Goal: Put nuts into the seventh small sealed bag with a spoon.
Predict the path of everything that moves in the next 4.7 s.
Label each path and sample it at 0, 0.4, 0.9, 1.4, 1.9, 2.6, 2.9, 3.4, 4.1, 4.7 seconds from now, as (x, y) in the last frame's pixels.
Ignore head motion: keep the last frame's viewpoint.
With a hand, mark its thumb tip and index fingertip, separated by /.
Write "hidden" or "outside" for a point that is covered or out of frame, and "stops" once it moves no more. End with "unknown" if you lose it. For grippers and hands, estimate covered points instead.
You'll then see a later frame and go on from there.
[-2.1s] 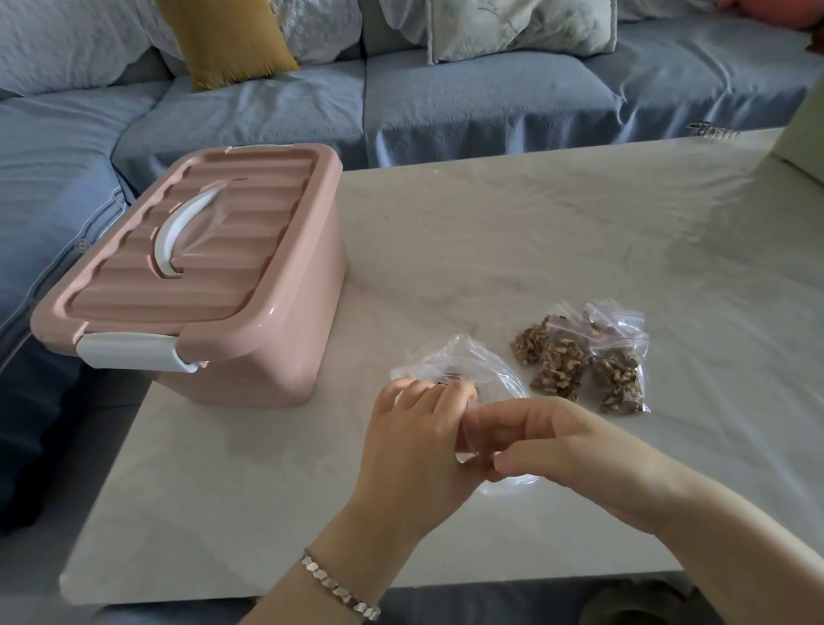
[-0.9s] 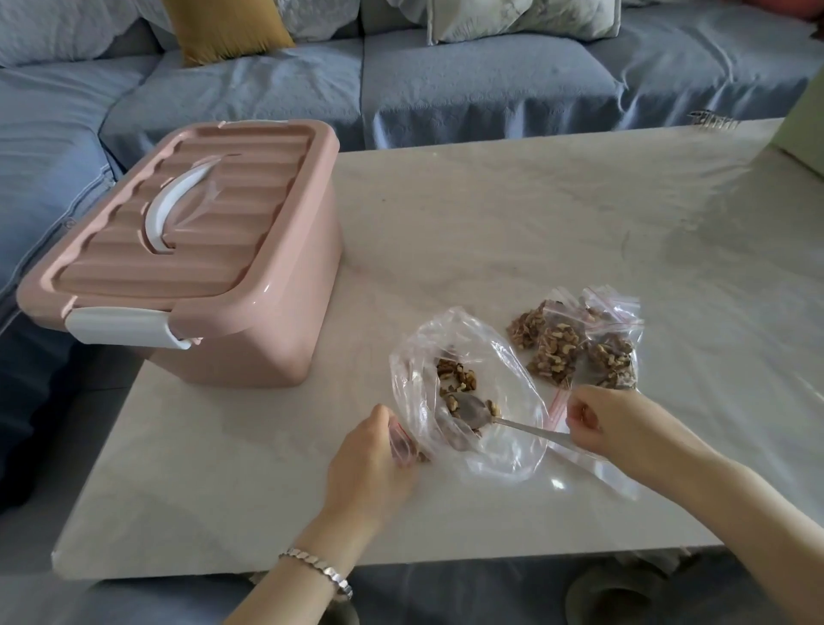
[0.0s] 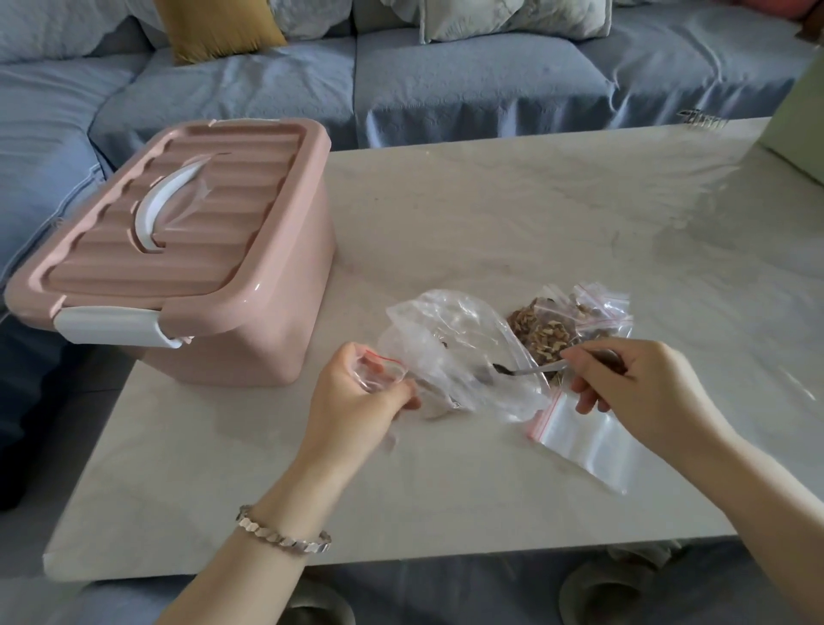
metal spoon: (541, 369) (529, 377) (493, 404) (510, 400) (551, 373) (534, 343) (477, 344) (544, 391) (507, 431) (539, 406)
large clear plastic bag of nuts: (461, 356) (442, 378) (453, 382) (447, 397) (447, 397) (447, 397) (447, 397) (447, 397) (449, 396) (442, 407)
small zip bag with red strip: (377, 378) (347, 407) (405, 387) (362, 401) (419, 373) (438, 386) (434, 382) (375, 412) (404, 416) (353, 400)
left hand: (410, 382)/(387, 366) (364, 403)/(351, 401) (431, 387)/(415, 380) (382, 401)/(364, 395) (447, 379)/(422, 359) (471, 395)/(438, 376) (475, 384)/(436, 366) (400, 397)/(374, 398) (432, 395)/(416, 390) (385, 392)/(357, 392)
right hand: (568, 350)/(562, 379) (564, 376)/(546, 370) (516, 429)/(499, 414) (548, 399)/(525, 402) (603, 343)/(574, 368) (571, 291)/(548, 329) (485, 300)/(479, 347) (599, 381)/(560, 388) (544, 427)/(519, 438) (585, 392)/(552, 405)

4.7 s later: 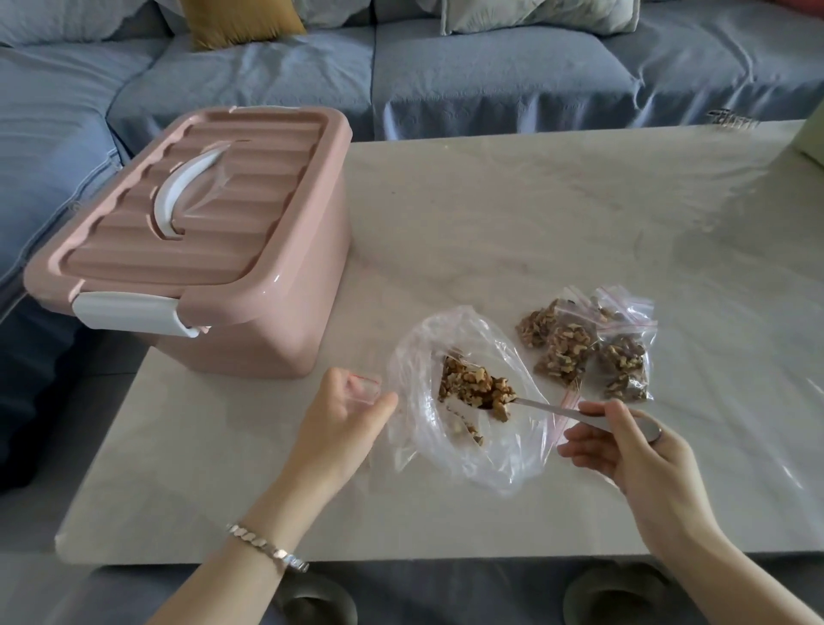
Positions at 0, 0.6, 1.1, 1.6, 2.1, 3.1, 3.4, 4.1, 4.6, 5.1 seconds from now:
metal spoon: (560, 411) (594, 328) (530, 325) (514, 358) (566, 401) (560, 433) (568, 408) (572, 320) (600, 330) (530, 393)
large clear plastic bag of nuts: (469, 399) (469, 399) (469, 399) (469, 399) (469, 399) (479, 394) (477, 424) stops
small zip bag with red strip: (368, 397) (460, 387) (453, 386) (448, 378) (387, 406) (399, 431) (363, 391) (454, 375) (405, 378) (403, 407)
left hand: (401, 390)/(373, 389) (498, 387)/(456, 368) (497, 383)/(454, 369) (490, 374)/(449, 354) (417, 398)/(380, 398) (434, 388)/(426, 386) (391, 392)/(356, 382) (492, 370)/(445, 357) (441, 368)/(403, 359) (437, 388)/(411, 382)
right hand: (609, 399)/(574, 411) (661, 272)/(628, 311) (552, 262)/(539, 324) (539, 329)/(515, 363) (620, 395)/(574, 395) (609, 421)/(575, 434) (630, 389)/(595, 410) (631, 264)/(588, 317) (711, 294)/(628, 327) (564, 403)/(533, 397)

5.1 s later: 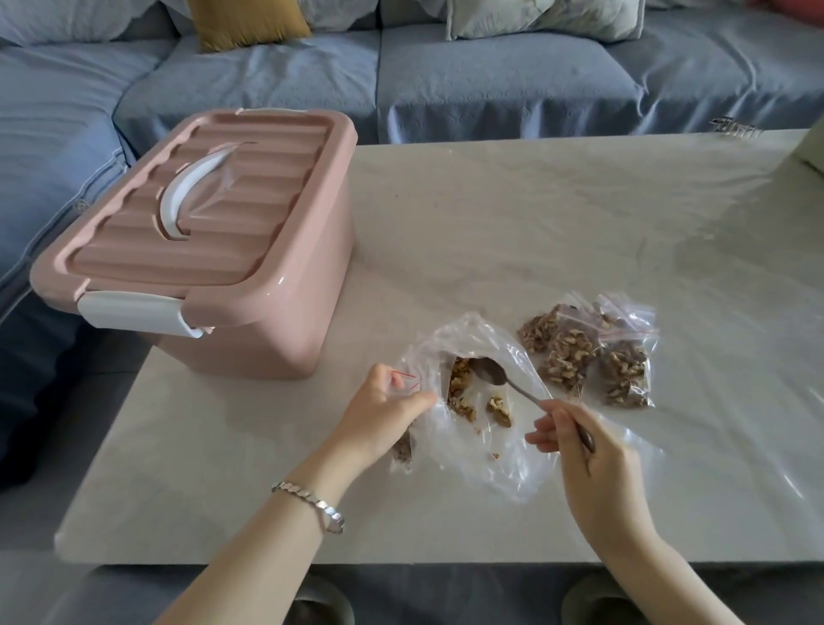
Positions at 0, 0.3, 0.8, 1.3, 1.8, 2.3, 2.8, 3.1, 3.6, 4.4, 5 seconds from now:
metal spoon: (532, 398) (523, 414) (541, 420) (558, 403) (506, 417) (534, 415) (608, 354) (612, 315) (575, 335) (531, 422) (528, 421)
large clear plastic bag of nuts: (474, 406) (483, 398) (480, 396) (464, 415) (478, 409) (473, 409) (503, 431) stops
small zip bag with red strip: (404, 410) (424, 410) (412, 416) (361, 383) (416, 412) (398, 408) (429, 365) (465, 379) (468, 388) (455, 361) (520, 379)
left hand: (438, 392)/(413, 385) (455, 379)/(437, 374) (434, 382)/(419, 374) (391, 383)/(361, 369) (445, 389)/(433, 380) (430, 378)/(410, 378) (465, 364)/(427, 352) (505, 376)/(466, 363) (507, 377)/(464, 363) (485, 359)/(443, 345) (560, 404)/(504, 371)
right hand: (567, 408)/(535, 403) (555, 430)/(529, 426) (587, 418)/(553, 424) (618, 387)/(584, 406) (534, 410)/(507, 415) (582, 409)/(549, 418) (711, 299)/(644, 353) (697, 226)/(647, 291) (630, 266)/(583, 339) (565, 429)/(564, 417) (509, 384)/(501, 389)

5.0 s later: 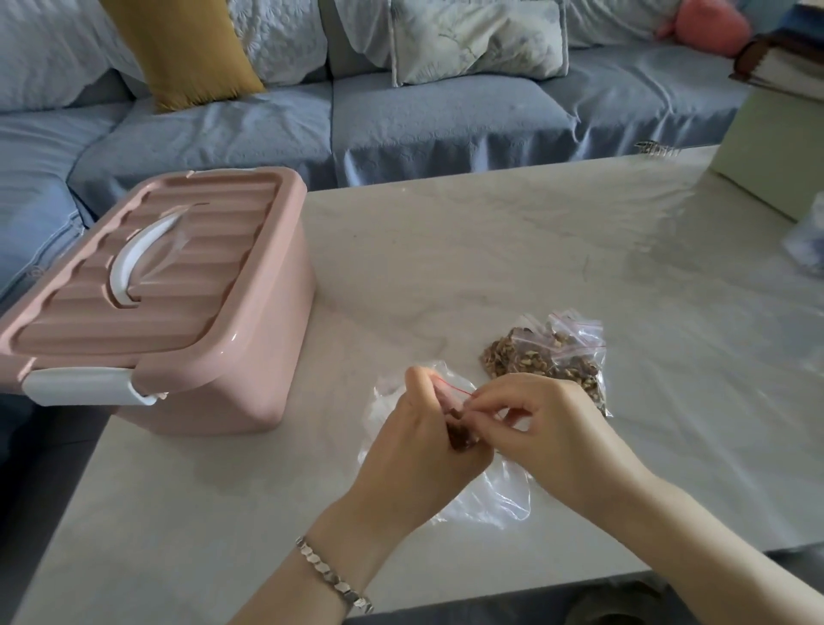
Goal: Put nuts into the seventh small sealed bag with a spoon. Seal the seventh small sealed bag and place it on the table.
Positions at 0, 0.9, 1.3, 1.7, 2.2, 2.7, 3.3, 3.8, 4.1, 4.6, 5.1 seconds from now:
large clear plastic bag of nuts: (470, 477) (461, 446) (458, 447) (457, 446) (460, 446) (449, 464) stops
small zip bag with red strip: (456, 415) (608, 373) stops
small zip bag with red strip: hidden hidden (579, 467) (575, 481) (578, 471) (536, 377) (422, 404) (440, 374) (436, 425) (434, 410) (420, 421)
left hand: (508, 430)/(453, 405) (420, 430)/(387, 379) (419, 435)/(390, 381) (415, 436)/(387, 382) (417, 437)/(390, 385) (506, 409)/(467, 366) (425, 395)/(436, 413) (444, 384)/(442, 427) (440, 402)/(439, 445) (423, 399)/(416, 450) (482, 461)/(444, 379)
right hand: (458, 417)/(451, 423) (618, 344)/(603, 344) (584, 420)/(580, 404) (597, 463)/(600, 448) (579, 462)/(593, 446) (557, 402)/(563, 387) (436, 409)/(420, 401) (421, 428)/(433, 416) (434, 430)/(425, 431) (444, 402)/(436, 408) (436, 413)/(427, 418)

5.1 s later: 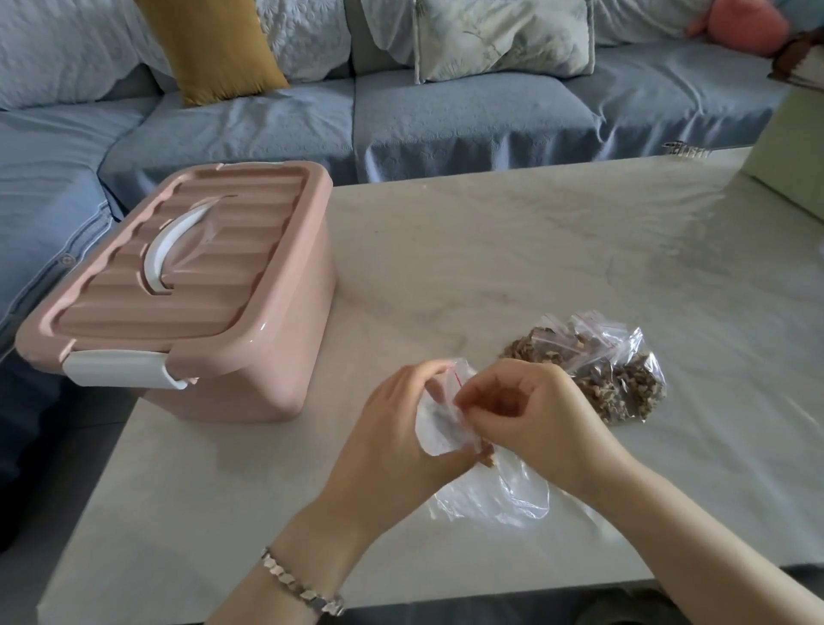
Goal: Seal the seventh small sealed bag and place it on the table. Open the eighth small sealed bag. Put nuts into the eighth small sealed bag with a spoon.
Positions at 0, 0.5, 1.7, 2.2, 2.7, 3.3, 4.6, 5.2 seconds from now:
metal spoon: (506, 445) (506, 445) (506, 445) (499, 444) (510, 424) (542, 397) (501, 402) (505, 416)
large clear plastic bag of nuts: (487, 474) (487, 474) (487, 474) (487, 474) (487, 474) (448, 415) (434, 418) (461, 415)
small zip bag with red strip: (448, 415) (460, 430) (392, 440) (375, 498) (375, 483) (326, 459) (362, 459) (401, 442)
left hand: (508, 457)/(472, 374) (487, 450)/(465, 373) (422, 433)/(395, 422) (377, 500)/(368, 485) (388, 474)/(380, 465) (340, 444)/(326, 435) (388, 415)/(382, 418) (419, 420)/(393, 407)
right hand: (461, 409)/(455, 412) (460, 406)/(462, 429) (548, 425)/(542, 413) (535, 458)/(539, 441) (544, 420)/(535, 422) (581, 377)/(558, 378) (538, 413)/(521, 396) (539, 440)/(526, 420)

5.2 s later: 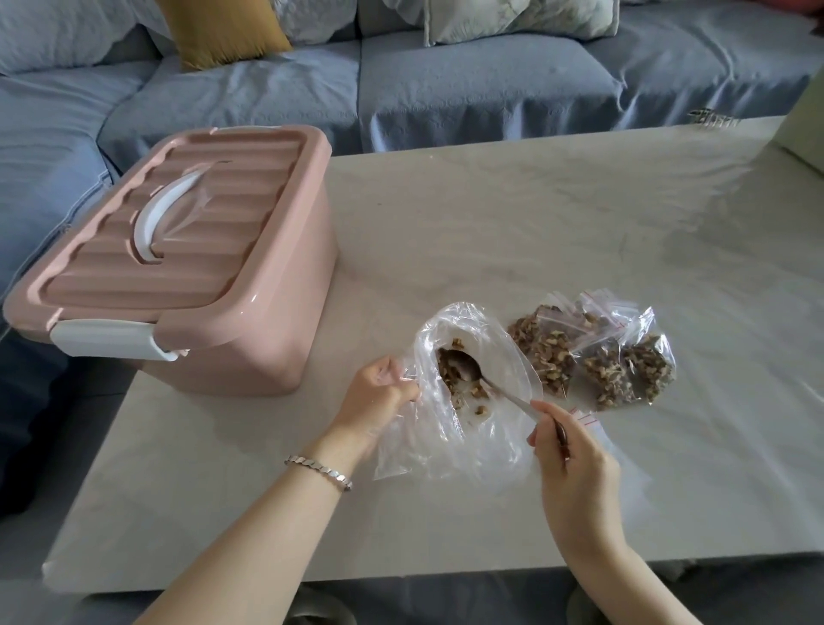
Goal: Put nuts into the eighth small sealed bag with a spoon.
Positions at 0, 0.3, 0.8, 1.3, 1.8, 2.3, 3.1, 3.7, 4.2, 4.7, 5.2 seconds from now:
metal spoon: (506, 396) (502, 419) (510, 410) (553, 379) (573, 330) (447, 357) (497, 325) (484, 364) (484, 391) (491, 384) (481, 368)
large clear plastic bag of nuts: (458, 393) (463, 392) (444, 401) (449, 432) (449, 432) (449, 432) (428, 380) (423, 381) (431, 384) (422, 387) (426, 372)
small zip bag with red strip: (397, 419) (411, 413) (361, 438) (363, 387) (464, 374) (415, 384) (382, 367) (368, 409) (389, 407) (359, 405) (384, 393)
left hand: (417, 398)/(390, 384) (440, 396)/(410, 381) (383, 397)/(367, 389) (432, 386)/(384, 315) (496, 392)/(477, 314) (440, 375)/(410, 320) (388, 345)/(369, 353) (390, 366)/(398, 372) (415, 364)/(408, 365) (373, 356)/(382, 346) (398, 351)/(385, 356)
right hand: (540, 420)/(527, 400) (529, 430)/(509, 420) (555, 418)/(532, 416) (639, 354)/(607, 369) (647, 268)/(613, 301) (461, 330)/(450, 353) (528, 333)/(515, 324) (518, 380)/(501, 367) (532, 394)/(504, 394) (544, 384)/(516, 384) (525, 367)/(498, 373)

